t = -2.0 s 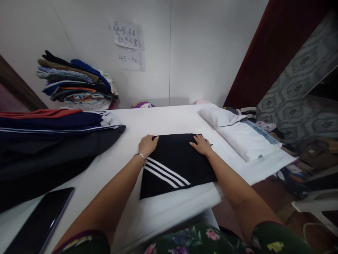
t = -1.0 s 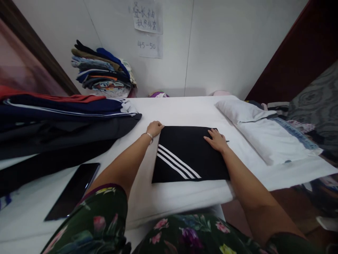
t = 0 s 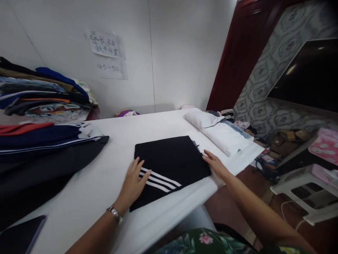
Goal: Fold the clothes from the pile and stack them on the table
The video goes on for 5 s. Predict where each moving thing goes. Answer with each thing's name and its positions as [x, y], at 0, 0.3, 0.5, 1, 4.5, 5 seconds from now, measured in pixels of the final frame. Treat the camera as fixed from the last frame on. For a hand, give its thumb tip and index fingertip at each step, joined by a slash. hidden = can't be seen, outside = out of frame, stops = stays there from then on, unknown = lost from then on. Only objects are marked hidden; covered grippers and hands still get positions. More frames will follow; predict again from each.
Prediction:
black garment with white stripes: [167, 165] [167, 165] [165, 165] [165, 164] [202, 118] [202, 119]
left hand: [149, 170]/[145, 161] [139, 164]/[131, 159] [145, 168]/[144, 166] [144, 168]/[145, 168] unknown
right hand: [203, 156]/[203, 149] [203, 158]/[204, 151] [202, 158]/[203, 151] [213, 173]/[209, 173] [208, 122]/[212, 118] [209, 122]/[214, 116]

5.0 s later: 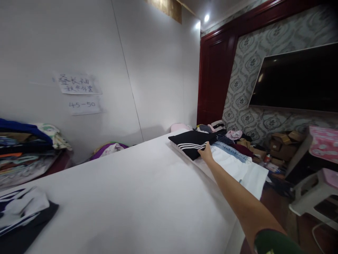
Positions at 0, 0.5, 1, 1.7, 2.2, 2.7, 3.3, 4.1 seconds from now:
right hand: [198, 150]/[202, 141] [190, 162]/[190, 153] [181, 208]/[176, 199] outside outside outside outside/[144, 233] [158, 235]/[151, 221]

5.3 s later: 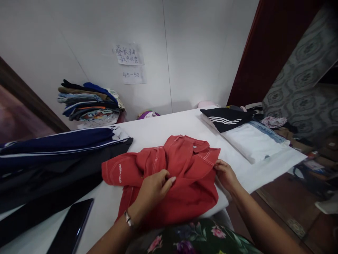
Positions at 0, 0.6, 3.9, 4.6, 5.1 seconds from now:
left hand: [173, 180]/[169, 184] [144, 191]/[146, 187] unknown
right hand: [215, 169]/[215, 166] [221, 158]/[219, 154] [247, 160]/[246, 150] [208, 165]/[216, 172] [208, 155]/[213, 157]

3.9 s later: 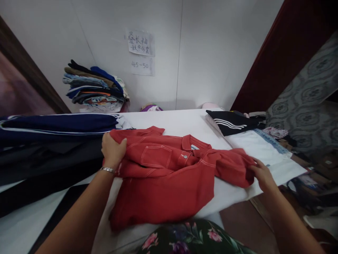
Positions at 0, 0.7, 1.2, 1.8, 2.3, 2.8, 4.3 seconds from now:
red button-up jacket: [172, 173] [169, 176] [170, 174] [177, 121] [171, 141] [170, 139] [175, 163]
right hand: [248, 165]/[248, 156] [211, 166]/[217, 173] [210, 156]/[215, 159] [211, 82]/[213, 81] [188, 161]/[185, 154] [196, 155]/[193, 160] [236, 170]/[232, 170]

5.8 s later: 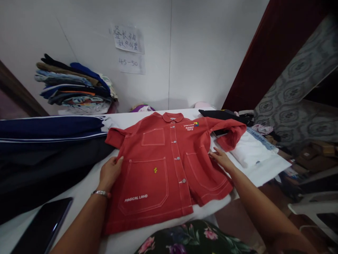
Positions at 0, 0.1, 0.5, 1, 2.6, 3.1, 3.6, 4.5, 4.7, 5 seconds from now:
left hand: [122, 157]/[121, 163] [122, 157]/[121, 163] [122, 159]/[122, 162] [131, 164]/[131, 167] unknown
right hand: [210, 151]/[213, 146] [208, 153]/[210, 148] [228, 158]/[227, 158] [231, 168]/[232, 160] [171, 154]/[171, 146] unknown

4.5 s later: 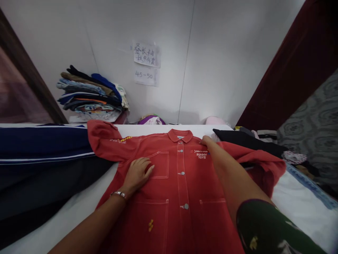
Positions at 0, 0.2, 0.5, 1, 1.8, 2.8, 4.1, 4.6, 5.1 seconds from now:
red button-up jacket: [177, 193] [177, 191] [179, 191] [180, 190] [180, 190] [180, 190] [180, 190] [180, 190] [184, 191]
left hand: [153, 166]/[153, 165] [153, 167]/[154, 168] [155, 170]/[156, 163] [152, 164]/[148, 157] [149, 150]/[146, 145] [148, 167]/[144, 157] [140, 185]/[137, 172] [118, 213]/[115, 199] [98, 227]/[97, 222]

